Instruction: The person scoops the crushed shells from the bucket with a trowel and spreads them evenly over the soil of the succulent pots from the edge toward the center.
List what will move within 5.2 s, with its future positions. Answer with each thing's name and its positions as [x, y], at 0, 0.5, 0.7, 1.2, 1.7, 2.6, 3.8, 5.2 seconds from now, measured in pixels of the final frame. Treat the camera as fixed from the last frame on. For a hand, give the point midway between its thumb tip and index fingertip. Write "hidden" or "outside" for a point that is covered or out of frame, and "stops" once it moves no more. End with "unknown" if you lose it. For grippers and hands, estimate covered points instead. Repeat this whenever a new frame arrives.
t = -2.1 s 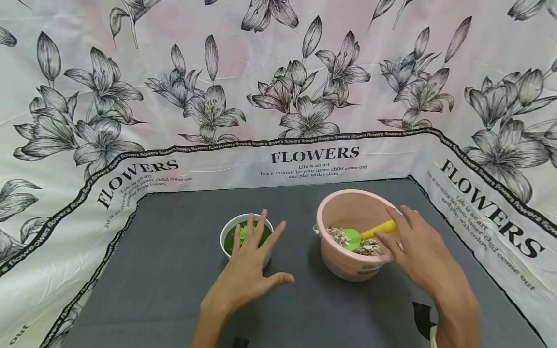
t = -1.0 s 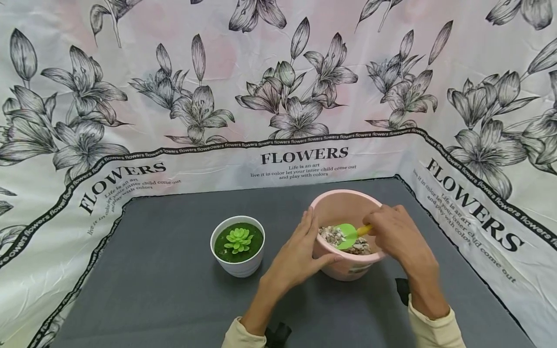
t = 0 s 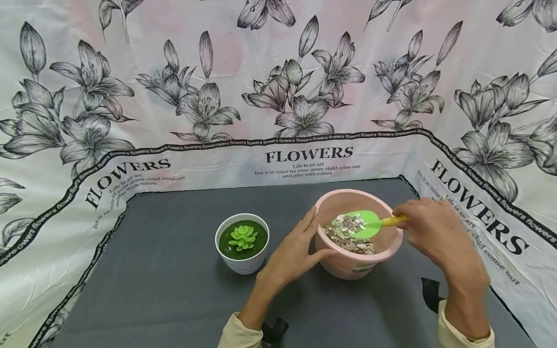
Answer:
green trowel with yellow handle: [379, 223] [373, 218] [364, 218] [329, 221] [299, 222] [248, 229] [242, 229] [318, 211]
left hand: [331, 230] [298, 228] [283, 228] [274, 229] [255, 232] [234, 237] [233, 252] [275, 228]
right hand: [399, 218] [397, 214] [383, 213] [346, 217] [318, 216] [262, 222] [257, 219] [337, 209]

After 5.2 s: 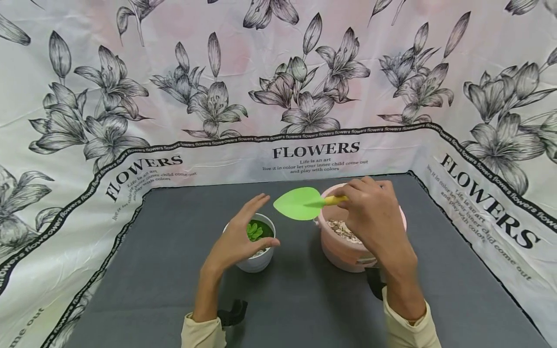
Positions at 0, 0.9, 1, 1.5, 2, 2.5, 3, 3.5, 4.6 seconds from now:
green trowel with yellow handle: [319, 202] [386, 210] [384, 210] [366, 220] [362, 221] [365, 217] [382, 216] [386, 216] [357, 214]
left hand: [279, 219] [331, 216] [336, 218] [343, 225] [342, 225] [341, 224] [340, 223] [337, 221] [309, 216]
right hand: [338, 201] [403, 208] [400, 210] [377, 213] [373, 220] [388, 216] [403, 216] [412, 219] [383, 215]

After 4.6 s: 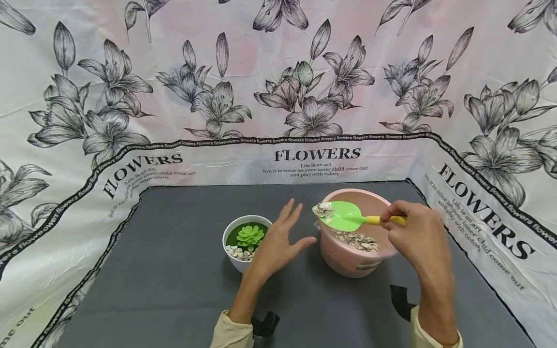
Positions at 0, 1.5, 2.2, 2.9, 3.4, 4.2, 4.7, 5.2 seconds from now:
green trowel with yellow handle: [362, 219] [294, 225] [256, 231] [247, 224] [261, 218] [328, 206] [367, 205] [384, 220]
left hand: [312, 221] [252, 230] [233, 233] [244, 243] [243, 244] [257, 230] [306, 224] [338, 226]
right hand: [388, 222] [317, 222] [270, 230] [268, 222] [282, 219] [350, 210] [392, 211] [400, 212]

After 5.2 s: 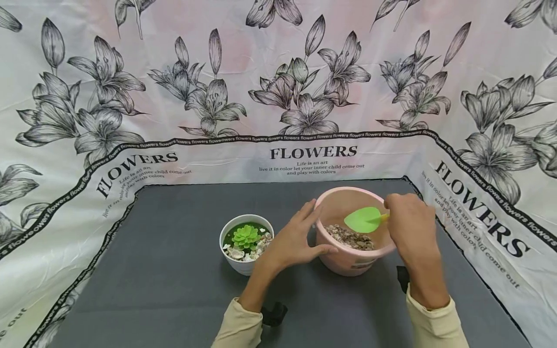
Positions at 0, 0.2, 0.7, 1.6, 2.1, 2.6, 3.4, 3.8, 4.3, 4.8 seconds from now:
green trowel with yellow handle: [379, 218] [371, 221] [363, 230] [357, 228] [366, 226] [377, 227] [376, 223] [358, 219] [333, 216] [314, 216]
right hand: [394, 211] [386, 213] [377, 222] [369, 226] [381, 226] [396, 228] [394, 224] [379, 219] [354, 217] [335, 217]

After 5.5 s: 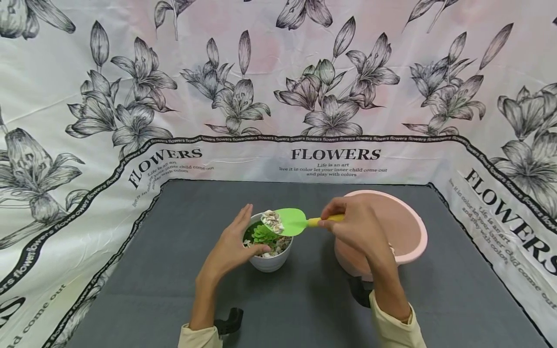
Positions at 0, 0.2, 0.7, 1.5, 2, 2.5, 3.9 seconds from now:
green trowel with yellow handle: [305, 222] [298, 225] [280, 230] [260, 223] [273, 219] [335, 213] [390, 234]
left hand: [266, 224] [261, 228] [258, 233] [258, 241] [261, 236] [273, 223] [356, 229]
right hand: [326, 221] [318, 223] [296, 226] [277, 223] [294, 222] [356, 215] [402, 226]

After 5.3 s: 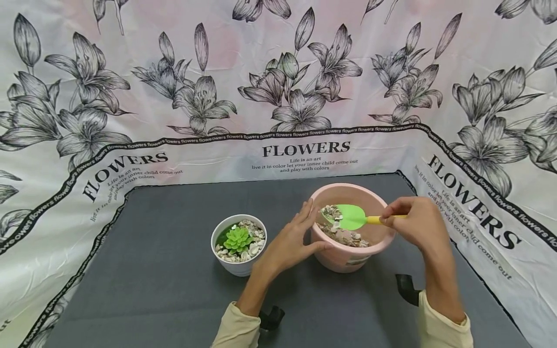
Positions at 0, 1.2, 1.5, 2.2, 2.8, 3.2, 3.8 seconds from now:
green trowel with yellow handle: [365, 219] [356, 215] [342, 213] [314, 215] [280, 219] [261, 225] [233, 230]
left hand: [328, 224] [309, 219] [296, 219] [272, 220] [245, 224] [231, 232] [226, 237]
right hand: [386, 216] [381, 213] [366, 212] [338, 211] [302, 213] [280, 216] [251, 222]

